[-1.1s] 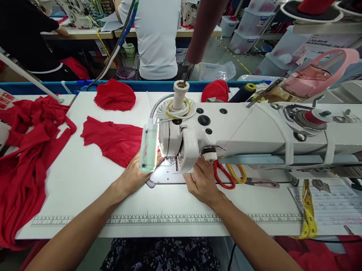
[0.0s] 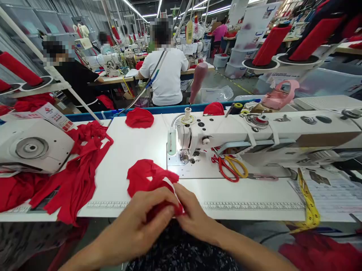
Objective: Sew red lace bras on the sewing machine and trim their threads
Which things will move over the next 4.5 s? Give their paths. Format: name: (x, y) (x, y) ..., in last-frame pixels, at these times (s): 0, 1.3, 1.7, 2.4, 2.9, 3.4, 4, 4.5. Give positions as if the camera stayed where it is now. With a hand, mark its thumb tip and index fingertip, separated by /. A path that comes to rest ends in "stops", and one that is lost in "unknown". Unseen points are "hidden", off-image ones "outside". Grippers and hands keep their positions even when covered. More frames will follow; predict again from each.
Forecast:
red lace bra: (154, 184) (185, 192) (188, 192) (187, 191) (186, 192) (146, 213) (156, 217) (128, 216)
left hand: (172, 210)/(177, 213) (184, 198)/(189, 187) (184, 198)/(188, 186) (179, 181)/(182, 178) (178, 174)/(176, 178) (148, 184)/(148, 187) (155, 196)/(162, 200) (134, 177)/(137, 178)
right hand: (172, 201)/(169, 205) (189, 174)/(191, 176) (192, 171)/(191, 174) (198, 178)/(192, 176) (196, 181)/(198, 183) (159, 189)/(153, 187) (166, 187)/(167, 192) (138, 188)/(143, 192)

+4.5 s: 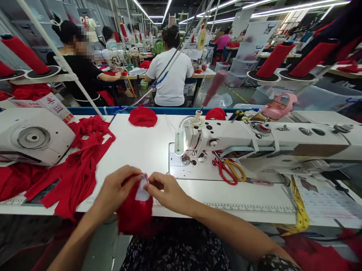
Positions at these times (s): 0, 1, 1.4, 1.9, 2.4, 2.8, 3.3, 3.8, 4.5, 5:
red lace bra: (136, 211) (148, 181) (151, 174) (151, 173) (152, 171) (151, 171) (152, 171) (152, 170) (152, 169) (151, 179)
left hand: (142, 174)/(144, 174) (183, 175)/(186, 170) (180, 170)/(185, 169) (179, 169)/(184, 168) (180, 169)/(184, 166) (179, 170)/(184, 167) (180, 169)/(185, 166) (179, 169)/(187, 164) (178, 167)/(184, 162) (177, 168)/(182, 164)
right hand: (146, 184)/(150, 188) (187, 172)/(184, 167) (189, 173)/(185, 166) (188, 173)/(184, 165) (189, 170)/(186, 163) (190, 169)/(188, 166) (195, 167)/(190, 167) (194, 171)/(186, 165) (193, 171)/(186, 166) (195, 167)/(190, 167)

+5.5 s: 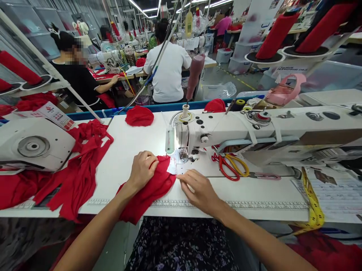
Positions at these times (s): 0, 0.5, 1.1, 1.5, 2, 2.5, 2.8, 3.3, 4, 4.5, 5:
red lace bra: (148, 188) (170, 204) (181, 187) (184, 190) (184, 190) (180, 189) (180, 188) (179, 186) (180, 185) (179, 186) (179, 189)
left hand: (156, 160)/(157, 162) (172, 178)/(171, 166) (167, 175)/(172, 168) (178, 191)/(183, 181) (177, 191)/(183, 182) (176, 183)/(180, 177) (175, 185)/(179, 174) (174, 184)/(180, 175) (176, 190)/(174, 166) (176, 191)/(174, 167) (165, 217)/(170, 208)
right hand: (182, 179)/(175, 178) (186, 188)/(176, 185) (187, 184)/(180, 176) (183, 171)/(182, 173) (177, 168)/(180, 169) (184, 178)/(180, 174) (183, 182)/(181, 172) (184, 181)/(177, 169) (183, 191)/(183, 165) (183, 194)/(183, 166) (200, 217)/(192, 200)

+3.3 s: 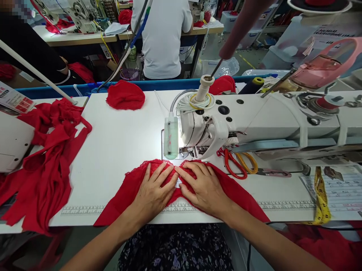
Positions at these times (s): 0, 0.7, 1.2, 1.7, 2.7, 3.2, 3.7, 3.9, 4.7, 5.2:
red lace bra: (178, 188) (179, 187) (178, 188) (178, 195) stops
left hand: (172, 186)/(179, 175) (174, 193)/(171, 165) (174, 194)/(172, 165) (162, 232)/(169, 226) (171, 202)/(170, 175) (166, 206)/(175, 203) (166, 204)/(174, 201) (166, 203)/(174, 196) (165, 201)/(170, 186) (166, 204)/(168, 180)
right hand: (183, 182)/(175, 167) (183, 194)/(183, 164) (183, 198)/(183, 165) (204, 230)/(196, 212) (188, 205)/(181, 182) (187, 206)/(173, 200) (187, 205)/(175, 200) (188, 204)/(175, 200) (187, 202)/(180, 182) (188, 203)/(181, 180)

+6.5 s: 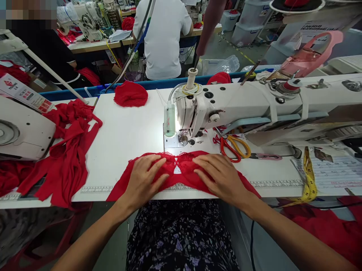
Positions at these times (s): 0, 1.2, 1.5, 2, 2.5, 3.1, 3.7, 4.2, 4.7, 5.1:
red lace bra: (178, 175) (182, 263) (186, 236) (177, 191) (184, 189) (180, 185) (180, 185) (183, 186) (183, 188) (182, 190)
left hand: (166, 174)/(166, 157) (165, 255)/(171, 263) (151, 232)/(157, 228) (170, 224)/(167, 211) (184, 204)/(180, 183) (182, 203)/(176, 178) (182, 203)/(178, 178) (191, 205)/(187, 181) (176, 179)/(183, 171) (188, 183)/(186, 180)
right hand: (197, 170)/(190, 159) (201, 268)/outside (214, 236)/(208, 238) (214, 188)/(205, 184) (207, 200)/(201, 185) (190, 193)/(184, 188) (196, 192)/(192, 190) (201, 179)/(194, 177) (197, 167)/(188, 166) (198, 174)/(191, 174)

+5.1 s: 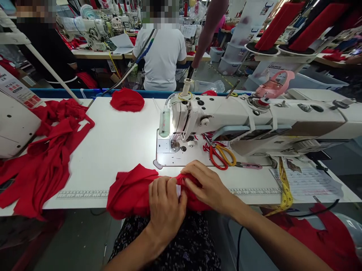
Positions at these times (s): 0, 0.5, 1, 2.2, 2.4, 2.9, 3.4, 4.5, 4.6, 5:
red lace bra: (173, 193) (168, 208) (168, 205) (164, 198) (165, 198) (165, 198) (164, 198) (174, 210) (179, 217) (182, 260)
scissors with red and yellow handles: (217, 151) (217, 151) (217, 151) (209, 184) (207, 192) (205, 193) (205, 194) (221, 216) (234, 225) (250, 233)
left hand: (179, 187)/(177, 183) (171, 188)/(173, 183) (180, 183)/(176, 187) (178, 180)/(182, 171) (178, 180)/(182, 170) (177, 180)/(183, 169) (178, 182)/(184, 168) (176, 199)/(184, 180) (183, 212)/(187, 197) (200, 235)/(188, 232)
right hand: (189, 177)/(182, 177) (184, 187)/(186, 193) (188, 181)/(186, 185) unknown

